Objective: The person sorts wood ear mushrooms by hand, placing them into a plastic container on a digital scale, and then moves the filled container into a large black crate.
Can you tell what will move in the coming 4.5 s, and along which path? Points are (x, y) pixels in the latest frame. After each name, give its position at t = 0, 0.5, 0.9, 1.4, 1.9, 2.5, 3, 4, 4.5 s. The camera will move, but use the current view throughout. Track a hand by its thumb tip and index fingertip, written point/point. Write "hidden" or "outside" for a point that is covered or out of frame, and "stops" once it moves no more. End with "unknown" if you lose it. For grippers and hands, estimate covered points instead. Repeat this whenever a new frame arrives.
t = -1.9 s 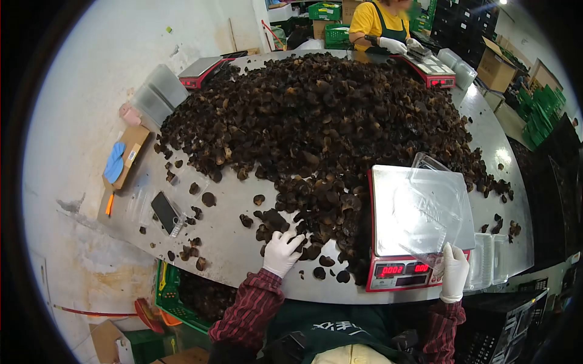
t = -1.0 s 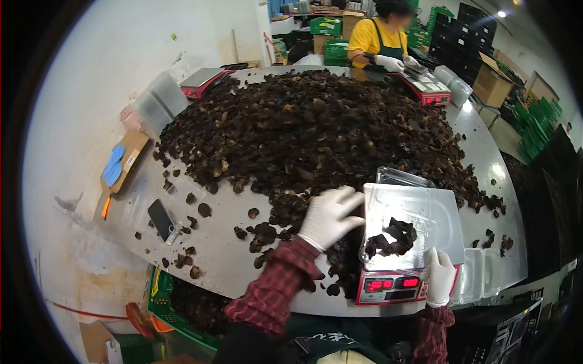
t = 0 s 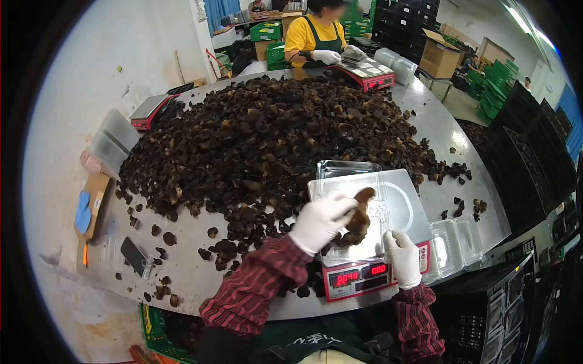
left hand: (349, 215)/(354, 205) (322, 242)/(327, 233) (322, 242)/(321, 236) (324, 242)/(330, 234) (319, 224)/(322, 216) (178, 322)/(175, 317) (303, 250)/(302, 238) (181, 315)/(174, 309) (228, 260)/(226, 244)
right hand: (388, 236)/(386, 236) (390, 234)/(392, 230) (371, 253)/(380, 239) (367, 234)/(375, 216) (349, 246)/(362, 249) (359, 234)/(366, 235) (381, 232)/(380, 229) (338, 247)/(351, 243) (393, 236)/(395, 234)

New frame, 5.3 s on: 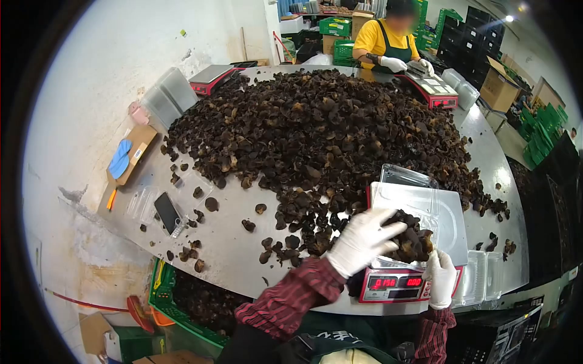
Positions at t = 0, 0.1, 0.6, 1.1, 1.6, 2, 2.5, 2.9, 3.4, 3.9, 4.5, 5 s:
clear plastic clamshell container: (404, 218) (404, 220) (404, 220) (404, 220) (404, 220) (404, 220) (412, 233) (407, 236) (510, 299) hidden hidden hidden
handful of dark wood ear mushrooms: (407, 238) (407, 238) (407, 238) (407, 238) (407, 238) (412, 240) (402, 238) (395, 235) (481, 283) hidden hidden hidden
left hand: (388, 245)/(398, 223) (351, 224)/(355, 206) (309, 211)/(310, 204) (413, 224)/(429, 223) (394, 244)/(406, 219) (409, 232)/(415, 213) (383, 207)/(386, 194) (367, 247)/(367, 229) (383, 271)/(389, 262) (375, 260)/(378, 253) (331, 252)/(336, 247) (342, 245)/(347, 234)
right hand: (433, 254)/(432, 250) (437, 253)/(434, 251) (441, 256)/(436, 257) (448, 253)/(444, 251) (444, 254)/(441, 252) (439, 257)/(433, 261) (446, 258)/(428, 272) (426, 267)/(419, 273) (508, 315)/(501, 316) unknown

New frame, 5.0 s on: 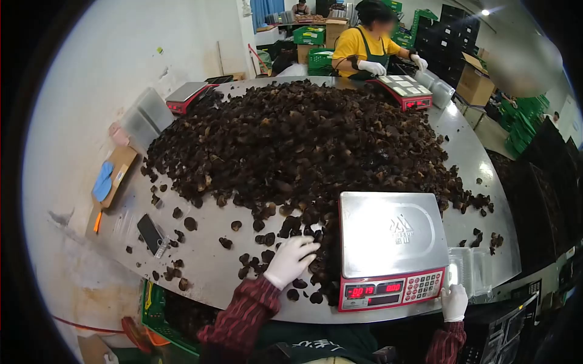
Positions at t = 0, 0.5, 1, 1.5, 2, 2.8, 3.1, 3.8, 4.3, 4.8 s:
clear plastic clamshell container: (468, 271) (469, 267) (470, 268) (471, 268) (470, 267) (403, 232) (404, 231) (402, 233) (402, 231) (398, 231)
left hand: (314, 257)/(319, 246) (298, 253)/(300, 245) (305, 210)/(304, 195) (246, 166)/(245, 160) (238, 203)/(238, 198) (305, 259)/(308, 244) (243, 259)/(243, 254) (284, 252)/(289, 244) (186, 284)/(179, 269) (291, 265)/(287, 251)
right hand: (443, 292)/(450, 291) (446, 288)/(450, 287) (447, 285)/(449, 282) (449, 288)/(451, 285) (446, 285)/(450, 287) (398, 278)/(405, 279) (420, 266)/(429, 258) (428, 266)/(424, 271) (428, 264)/(424, 269) (414, 264)/(410, 271)

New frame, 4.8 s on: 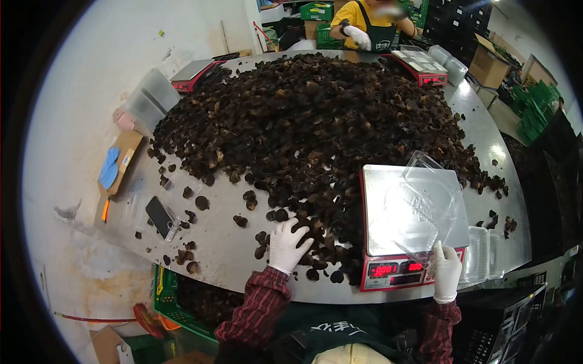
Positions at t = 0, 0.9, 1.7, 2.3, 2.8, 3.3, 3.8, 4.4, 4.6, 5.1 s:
clear plastic clamshell container: (424, 207) (396, 202) stops
handful of dark wood ear mushrooms: (301, 233) (406, 224) (397, 223) (406, 221) (407, 222) (407, 222) (407, 222) (394, 221) (399, 223) (405, 223)
left hand: (311, 243)/(307, 228) (405, 239)/(413, 218) (329, 187)/(329, 178) (408, 244)/(422, 219) (328, 188)/(332, 181) (398, 232)/(411, 212) (306, 246)/(312, 234) (292, 244)/(297, 231) (289, 233)/(294, 224) (392, 224)/(400, 210)
right hand: (439, 242)/(434, 250) (427, 232)/(425, 235) (428, 236)/(432, 232) (429, 229)/(437, 216) (445, 239)/(450, 234) (439, 241)/(443, 235) (431, 243)/(434, 238) (398, 227)/(409, 230) (433, 213)/(427, 220) (424, 224)/(423, 227)

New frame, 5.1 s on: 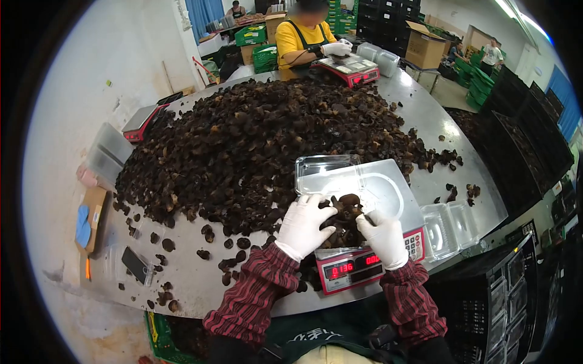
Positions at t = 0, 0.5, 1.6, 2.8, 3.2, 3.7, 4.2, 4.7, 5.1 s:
left hand: (328, 225)/(332, 211) (327, 223)/(324, 214) (175, 308)/(168, 298) (338, 233)/(347, 219) (295, 245)/(311, 242) (190, 297)/(187, 286) (240, 250)/(243, 241) (305, 225)/(307, 207) (249, 229)/(250, 222)
right hand: (358, 218)/(361, 221) (357, 223)/(359, 220) (394, 227)/(386, 228) (353, 222)/(356, 211) (334, 254)/(336, 226) (415, 220)/(405, 222) (411, 231)/(403, 233) (385, 230)/(383, 230) (400, 233)/(394, 235)

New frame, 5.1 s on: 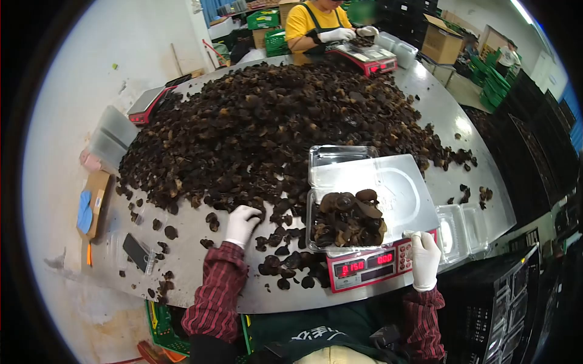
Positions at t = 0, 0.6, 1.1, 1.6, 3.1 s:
clear plastic clamshell container: (346, 199) (346, 199) (346, 199) (347, 201) (484, 270)
handful of dark wood ear mushrooms: (348, 219) (348, 219) (348, 219) (348, 219) (496, 276)
left hand: (256, 220)/(257, 211) (342, 236)/(360, 221) (284, 235)/(285, 226) (317, 176)/(308, 153) (367, 281)/(375, 276)
right hand: (415, 234)/(408, 236) (414, 239)/(409, 238) (416, 238)/(410, 241) (409, 237)/(408, 235) (510, 308)/(505, 307)

